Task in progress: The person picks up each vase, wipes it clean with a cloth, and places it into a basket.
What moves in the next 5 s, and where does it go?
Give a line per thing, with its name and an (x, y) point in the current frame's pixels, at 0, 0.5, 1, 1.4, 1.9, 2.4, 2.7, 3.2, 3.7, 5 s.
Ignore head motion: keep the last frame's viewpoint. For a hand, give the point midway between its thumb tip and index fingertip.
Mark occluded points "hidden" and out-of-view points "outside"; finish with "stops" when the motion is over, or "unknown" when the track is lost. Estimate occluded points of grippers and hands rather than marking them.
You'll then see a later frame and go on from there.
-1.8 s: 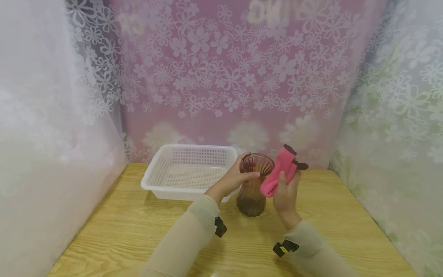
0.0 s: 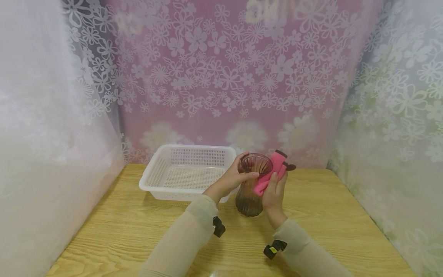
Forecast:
pink and brown cloth: (273, 173) (270, 177) (269, 183) (268, 188) (267, 194) (267, 199) (268, 202) (269, 203) (274, 201) (286, 173)
right hand: (281, 168) (278, 170) (276, 173) (276, 175) (275, 178) (274, 180) (273, 183) (272, 185) (277, 184) (298, 160)

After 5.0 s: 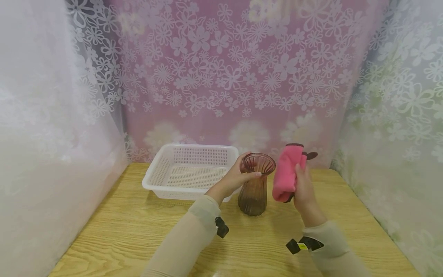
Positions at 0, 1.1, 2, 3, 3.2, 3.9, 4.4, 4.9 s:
pink and brown cloth: (289, 172) (280, 172) (275, 177) (273, 182) (273, 183) (272, 191) (272, 197) (273, 200)
right hand: (301, 160) (290, 164) (284, 168) (282, 170) (282, 171) (281, 176) (277, 180) (275, 185)

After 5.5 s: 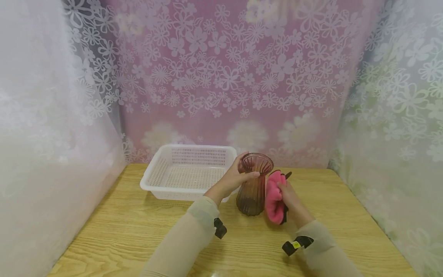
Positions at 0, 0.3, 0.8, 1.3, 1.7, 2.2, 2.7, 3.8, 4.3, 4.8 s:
pink and brown cloth: (276, 198) (282, 189) (289, 179) (289, 170) (283, 170) (279, 172) (276, 175) (271, 187) (270, 194) (271, 200)
right hand: (283, 181) (289, 174) (298, 163) (303, 158) (295, 161) (289, 162) (286, 163) (277, 172) (273, 179) (272, 184)

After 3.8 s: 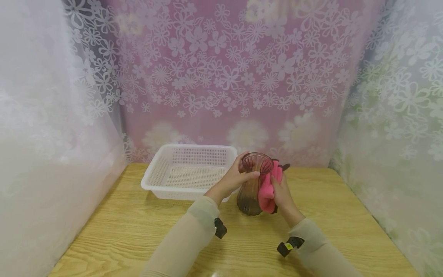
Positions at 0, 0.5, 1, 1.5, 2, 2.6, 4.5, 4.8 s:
pink and brown cloth: (271, 186) (270, 194) (271, 200) (271, 201) (273, 202) (279, 200) (306, 191) (306, 191)
right hand: (278, 171) (273, 179) (272, 184) (272, 186) (271, 188) (279, 188) (309, 183) (307, 185)

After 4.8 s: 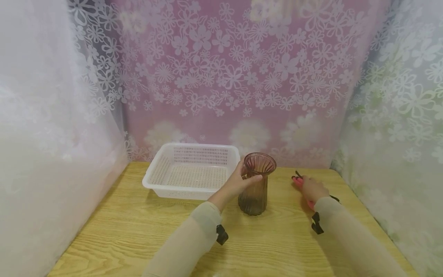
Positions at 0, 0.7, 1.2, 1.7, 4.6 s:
ribbed purple glass vase: (255, 185) (256, 185) (256, 185) (257, 186) (209, 145)
left hand: (259, 163) (263, 171) (263, 174) (261, 173) (213, 142)
right hand: (309, 186) (306, 191) (302, 189) (303, 190) (289, 187)

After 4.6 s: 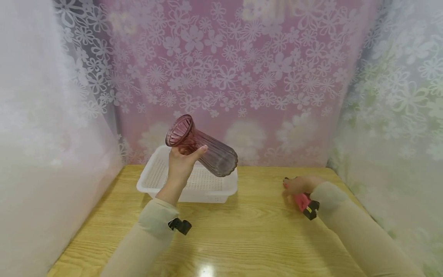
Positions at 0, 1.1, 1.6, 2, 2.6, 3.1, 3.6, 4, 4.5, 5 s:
ribbed purple glass vase: (203, 147) (188, 146) (183, 146) (181, 145) (184, 142) (183, 144) (181, 149) (179, 155) (178, 162) (179, 168)
left hand: (207, 144) (193, 140) (189, 141) (187, 142) (190, 144) (190, 148) (191, 150) (192, 154) (193, 161) (196, 167)
right hand: (285, 187) (249, 178) (233, 174) (226, 174) (222, 175) unknown

